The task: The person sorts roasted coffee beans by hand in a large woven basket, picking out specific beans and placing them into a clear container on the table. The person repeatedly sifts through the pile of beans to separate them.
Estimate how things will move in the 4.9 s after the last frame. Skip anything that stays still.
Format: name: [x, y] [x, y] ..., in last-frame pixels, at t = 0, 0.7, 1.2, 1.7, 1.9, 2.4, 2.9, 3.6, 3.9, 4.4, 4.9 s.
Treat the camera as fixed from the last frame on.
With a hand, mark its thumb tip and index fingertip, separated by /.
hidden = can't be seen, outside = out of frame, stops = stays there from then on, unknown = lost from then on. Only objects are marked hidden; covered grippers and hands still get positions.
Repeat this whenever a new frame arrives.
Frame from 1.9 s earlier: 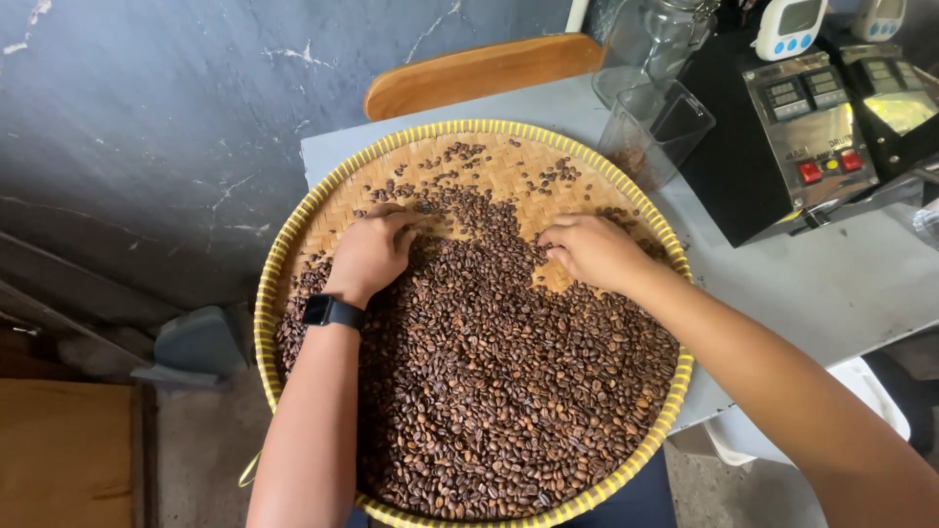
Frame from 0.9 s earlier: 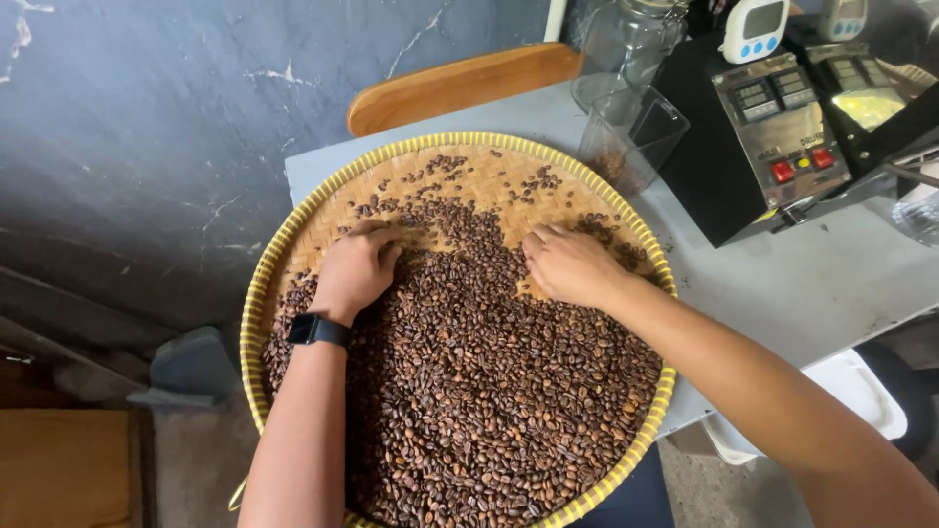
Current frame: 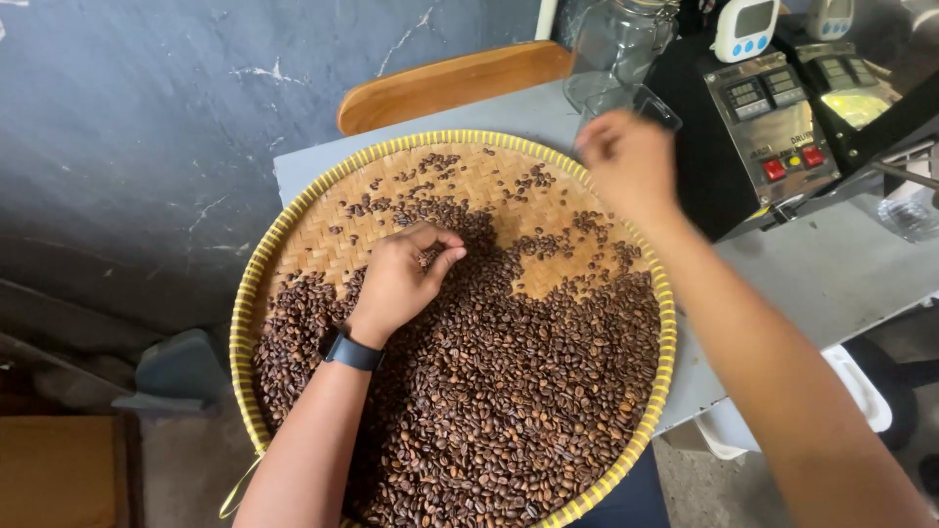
roasted coffee bean: [461, 249] [477, 243] [486, 248] hidden hidden hidden hidden hidden hidden hidden hidden
left hand: [461, 251]/[463, 246] [476, 243]/[479, 236] [480, 248]/[491, 240] [489, 300]/[496, 276] [478, 295]/[484, 276] [469, 290]/[472, 274] [463, 285]/[468, 270] [467, 267]/[448, 224] [405, 232]/[398, 194] [404, 248]/[407, 245] [425, 285]/[427, 280]
right hand: [587, 143]/[580, 142] [488, 253]/[473, 235] [500, 247]/[489, 244] [644, 114]/[641, 112] [632, 135]/[625, 129] [543, 331]/[542, 330] [562, 273]/[552, 275] [512, 259]/[504, 256] [461, 291]/[444, 291] [458, 290]/[447, 287] [501, 233]/[490, 225]

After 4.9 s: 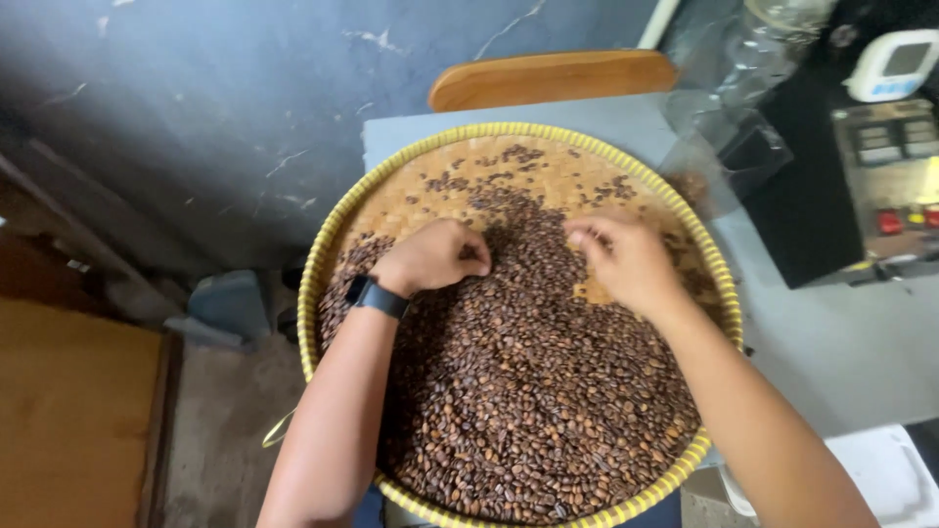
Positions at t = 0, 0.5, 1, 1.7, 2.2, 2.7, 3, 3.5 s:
roasted coffee bean: hidden [514, 240] [563, 265] [589, 213] hidden hidden hidden hidden
left hand: [490, 270]/[492, 266] [512, 251]/[517, 238] [562, 272]/[557, 242] [472, 276]/[477, 248] [455, 241]/[463, 229] [464, 245]/[465, 232] [478, 248]/[485, 242] [511, 276]/[516, 268]
right hand: [576, 234]/[566, 224] [688, 163]/[691, 155] [568, 265]/[563, 260] [595, 222]/[588, 214] [554, 247]/[547, 244] [640, 173]/[640, 167] [752, 150]/[742, 151] [553, 240]/[539, 236]

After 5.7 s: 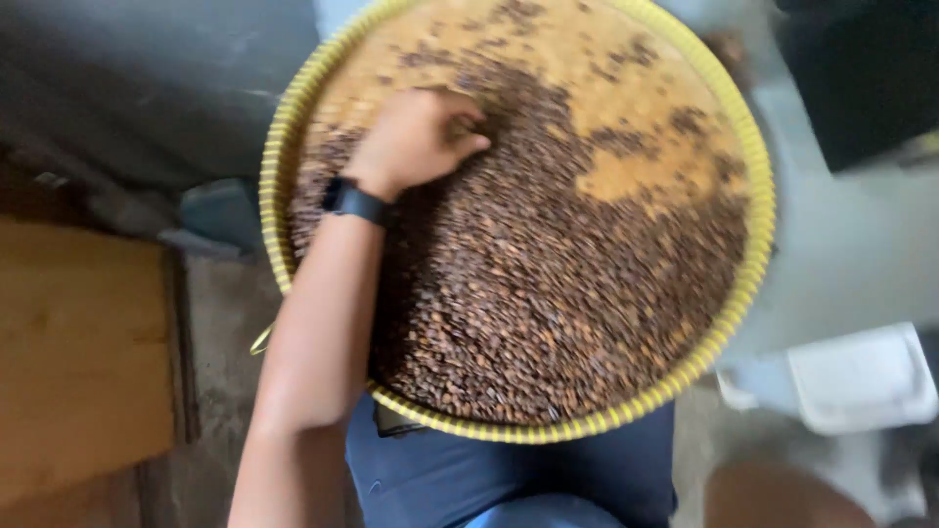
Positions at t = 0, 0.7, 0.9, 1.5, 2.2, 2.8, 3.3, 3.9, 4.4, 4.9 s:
left hand: [484, 142]/[482, 124] [484, 236]/[497, 222] [483, 234]/[497, 222] [492, 235]/[498, 235] [490, 169]/[489, 164] [406, 103]/[404, 93] [419, 115]/[423, 116] [418, 117]/[411, 102] [421, 117]/[418, 99] [425, 118]/[421, 103]
right hand: outside [513, 257]/[509, 247] [519, 250]/[514, 248] [737, 99]/[746, 96] [629, 58]/[624, 45] [499, 97]/[499, 96] outside [537, 198]/[528, 201] [505, 195]/[499, 186] [513, 189]/[511, 177]

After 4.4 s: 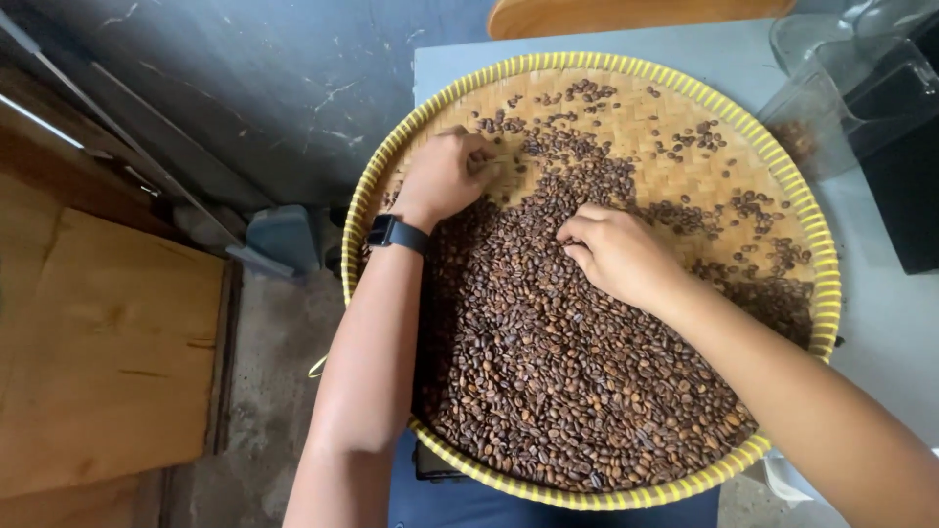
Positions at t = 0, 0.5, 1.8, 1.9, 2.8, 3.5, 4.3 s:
roasted coffee bean: hidden hidden hidden hidden [551, 229] [623, 219] [723, 181]
left hand: [498, 175]/[497, 159] [502, 176]/[499, 162] [496, 170]/[507, 155] [495, 180]/[510, 175] [548, 230]/[554, 234] [618, 219]/[634, 211] [557, 191]/[550, 146]
right hand: [570, 254]/[564, 245] [580, 250]/[579, 238] [758, 160]/[752, 155] [744, 171]/[740, 168] [731, 176]/[729, 168] [631, 224]/[625, 214] [733, 185]/[713, 175]

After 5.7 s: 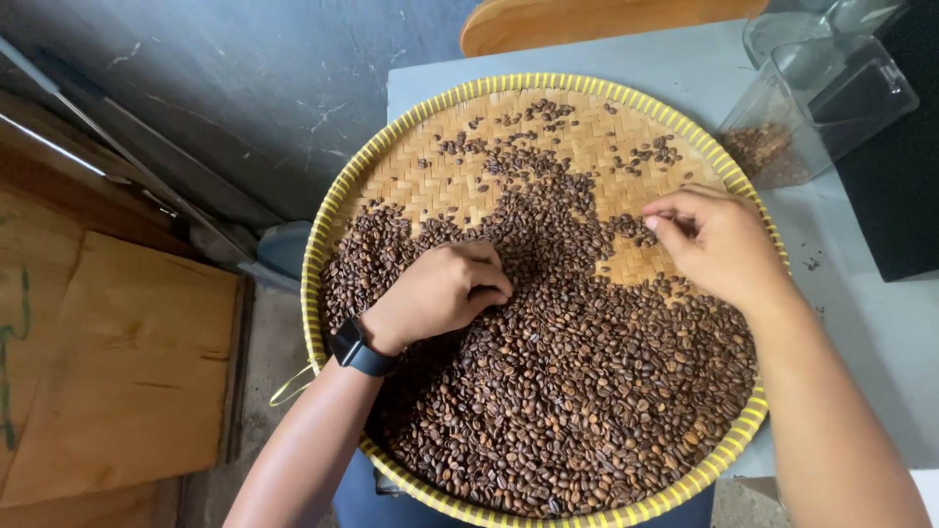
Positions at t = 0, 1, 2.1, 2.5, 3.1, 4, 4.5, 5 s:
roasted coffee bean: [508, 298] [615, 264] hidden hidden hidden hidden hidden hidden
roasted coffee bean: hidden hidden hidden hidden [398, 293] [586, 254] hidden hidden
left hand: [505, 299]/[509, 299] [611, 276]/[622, 255] [393, 251]/[404, 242] [394, 241]/[421, 235] [388, 284]/[400, 289] [570, 260]/[570, 255] [536, 242]/[523, 253] [356, 252]/[376, 265]
right hand: [651, 225]/[641, 212] [647, 223]/[638, 224] [760, 159]/[750, 145] [742, 164]/[733, 156] [740, 167]/[732, 160] [615, 267]/[598, 254] [747, 169]/[735, 171] [762, 116]/[771, 92]

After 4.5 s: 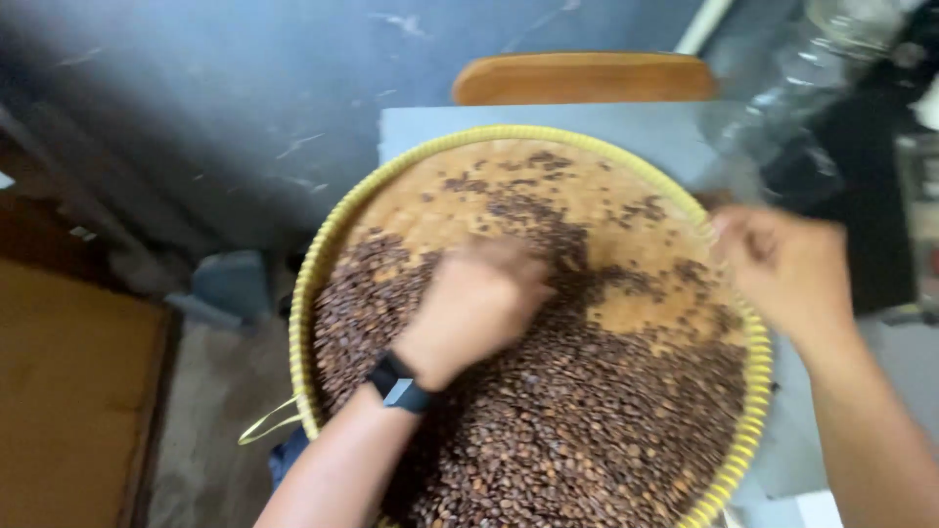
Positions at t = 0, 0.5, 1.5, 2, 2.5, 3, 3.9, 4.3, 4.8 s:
left hand: [544, 281]/[530, 291] [355, 277]/[374, 291] [535, 285]/[542, 288] [573, 328]/[571, 281] [588, 404]/[605, 366] [584, 381]/[585, 357] [558, 355]/[562, 341] [530, 302]/[542, 293] [516, 307]/[527, 280]
right hand: [728, 230]/[717, 231] [736, 185]/[745, 165] [549, 305]/[551, 283] [704, 207]/[712, 208] [756, 198]/[772, 201] [648, 359]/[642, 350] [614, 390]/[605, 367] [634, 382]/[615, 365] [633, 391]/[615, 378]

